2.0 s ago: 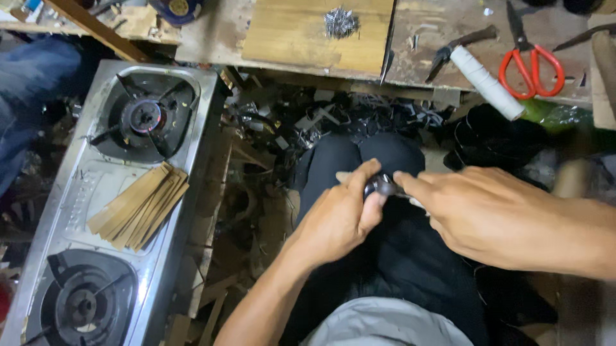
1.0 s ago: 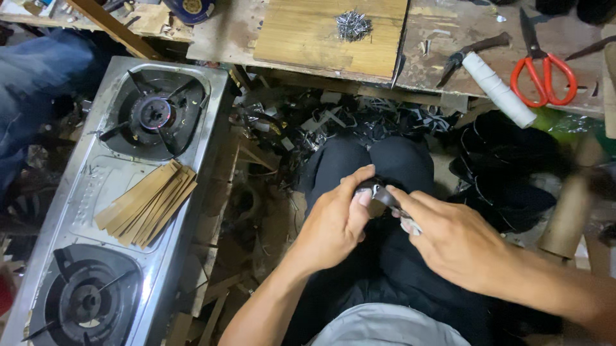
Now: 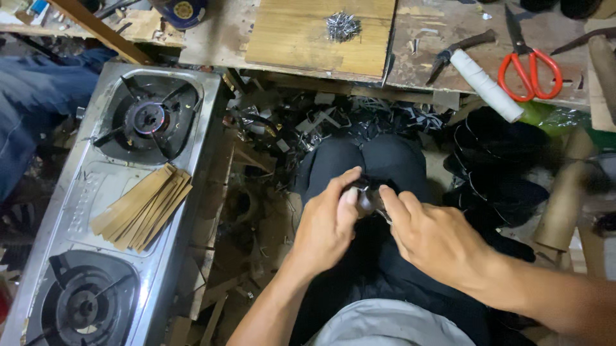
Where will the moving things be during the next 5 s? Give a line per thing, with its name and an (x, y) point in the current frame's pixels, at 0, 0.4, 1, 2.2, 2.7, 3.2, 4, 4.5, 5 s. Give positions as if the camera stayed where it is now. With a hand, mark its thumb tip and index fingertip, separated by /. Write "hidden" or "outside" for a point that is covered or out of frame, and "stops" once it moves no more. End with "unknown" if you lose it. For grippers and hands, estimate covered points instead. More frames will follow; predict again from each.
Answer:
black shoe on a last with tan insole: (366, 207) (365, 209) (363, 212) (355, 216) (357, 216) (358, 219) (349, 209) (350, 197) (359, 215)
metal pincers with white-wrapped handles: (382, 209) (384, 225) (382, 233) (371, 252) (368, 257) (383, 273) (372, 251) (348, 221) (381, 275)
left hand: (352, 193)/(357, 167) (353, 206)/(355, 182) (354, 214)/(353, 193) (345, 229)/(342, 211) (346, 234)/(342, 218) (347, 242)/(343, 226) (327, 220)/(325, 208) (312, 201)/(321, 198) (359, 170)/(352, 168)
right hand: (395, 226)/(386, 186) (393, 247)/(377, 200) (395, 257)/(383, 212) (371, 263)/(368, 227) (367, 267)/(365, 233) (377, 273)/(372, 284) (365, 259)/(361, 241) (347, 238)/(349, 231) (428, 152)/(434, 144)

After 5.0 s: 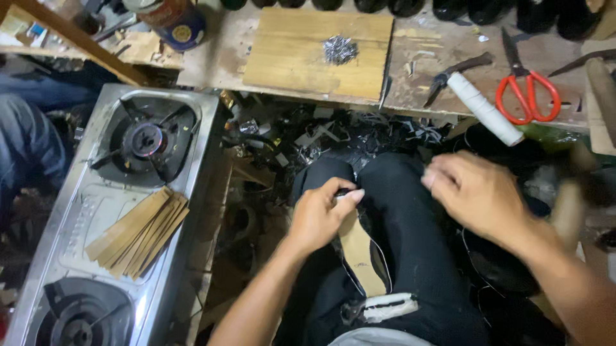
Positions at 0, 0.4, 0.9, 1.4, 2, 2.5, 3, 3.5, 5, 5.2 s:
black shoe on a last with tan insole: (359, 245) (371, 236) (371, 238) (370, 237) (371, 236) (371, 236) (370, 238) (372, 234) (370, 230) (369, 226)
hammer with white-wrapped handle: (477, 101) (467, 91) (426, 234) (536, 212) (425, 199) (525, 218) (424, 220) (454, 150) (452, 89) (452, 89)
left hand: (358, 199)/(351, 195) (370, 163)/(387, 181) (378, 164)/(392, 184) (373, 165)/(387, 184) (371, 159)/(392, 185) (363, 159)/(388, 183) (365, 159)/(389, 183) (380, 165)/(392, 177) (379, 165)/(392, 168) (380, 168)/(392, 167)
right hand: (428, 182)/(433, 172) (456, 99)/(461, 72) (424, 249)/(426, 235) (494, 218)/(485, 198) (419, 222)/(422, 214) (476, 212)/(463, 215) (418, 235)/(424, 226) (443, 163)/(453, 146) unknown

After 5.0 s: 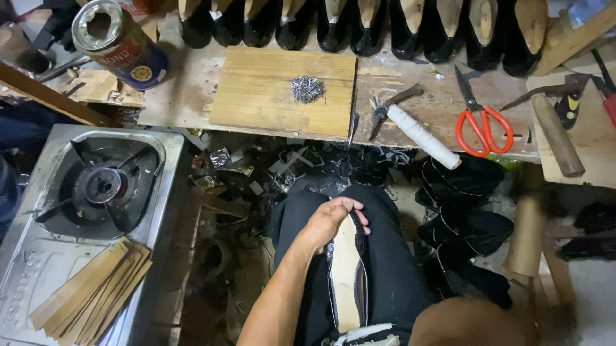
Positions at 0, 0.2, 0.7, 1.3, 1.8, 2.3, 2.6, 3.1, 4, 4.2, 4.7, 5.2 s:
left hand: (351, 203)/(364, 205) (352, 206)/(364, 205) (354, 202)/(365, 199) (342, 202)/(354, 194) (332, 195)/(352, 197) (336, 192)/(356, 196) (335, 193)/(355, 195) (333, 194)/(355, 195) (328, 187)/(359, 197) stops

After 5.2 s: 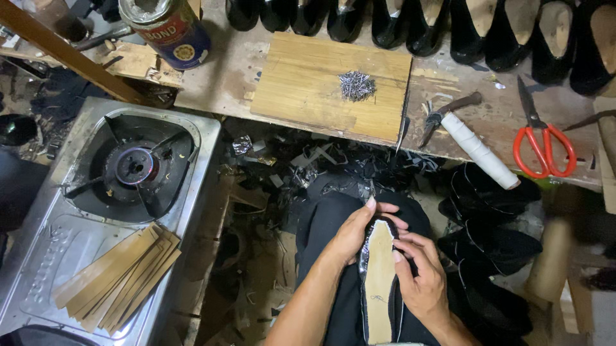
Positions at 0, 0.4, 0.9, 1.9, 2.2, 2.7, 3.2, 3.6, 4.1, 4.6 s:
black shoe on a last with tan insole: (380, 279) (382, 280) (382, 289) (411, 320) (408, 319) (407, 315) (400, 313) (398, 311) (399, 307) (404, 313)
left hand: (370, 200)/(397, 209) (368, 202)/(397, 212) (387, 246)/(386, 219) (399, 339)/(377, 255) (410, 323)/(390, 242) (413, 325)/(393, 244) (405, 333)/(392, 254) (399, 316)/(394, 258) (406, 305)/(396, 242) (400, 292)/(402, 248)
right hand: (396, 255)/(396, 240) (398, 258)/(399, 242) outside (403, 300)/(405, 248) (408, 298)/(408, 247) (419, 319)/(406, 262) (405, 318)/(396, 271) (396, 311)/(393, 271) (416, 295)/(407, 266) (425, 295)/(418, 272)

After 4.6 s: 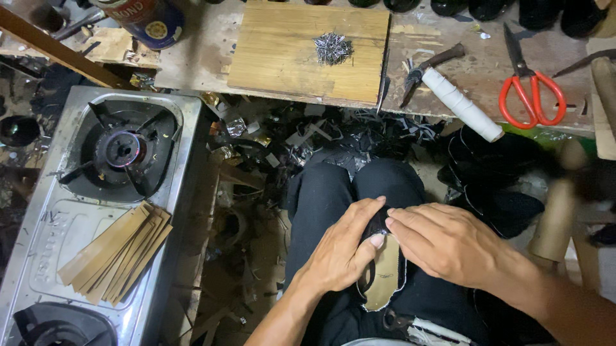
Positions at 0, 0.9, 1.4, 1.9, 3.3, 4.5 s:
black shoe on a last with tan insole: (381, 259) (377, 261) (387, 264) (383, 264) (384, 274) (364, 269)
metal pincers with white-wrapped handles: (427, 329) (427, 329) (427, 329) (427, 329) (448, 310) (411, 176)
left hand: (377, 241)/(379, 199) (366, 237)/(374, 208) (388, 252)/(387, 215) (383, 241)/(380, 211) (387, 255)/(375, 205) (364, 244)/(355, 199)
right hand: (401, 241)/(393, 219) (402, 240)/(396, 221) (413, 248)/(406, 231) (406, 260)/(403, 236) (429, 308)/(412, 273) (406, 187)/(405, 158)

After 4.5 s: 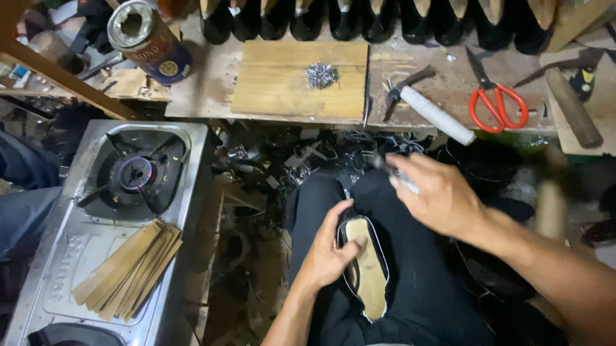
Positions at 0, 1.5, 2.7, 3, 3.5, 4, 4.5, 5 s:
black shoe on a last with tan insole: (364, 264) (394, 260) (381, 264) (386, 265) (382, 263) (399, 265) (398, 264) (398, 274)
metal pincers with white-wrapped handles: (397, 173) (438, 264) (416, 268) (432, 269) (417, 275) (441, 281) (453, 284) (460, 290)
left hand: (361, 240)/(351, 201) (396, 256)/(383, 210) (372, 248)/(368, 215) (380, 262)/(383, 223) (375, 255)/(379, 223) (399, 269)/(395, 222) (402, 283)/(371, 215) (396, 260)/(397, 239)
right hand: (393, 183)/(390, 157) (433, 270)/(428, 277) (414, 269)/(397, 268) (427, 260)/(416, 269) (412, 278)/(401, 278) (433, 288)/(431, 285) (445, 291)/(439, 292) (453, 296)/(444, 294)

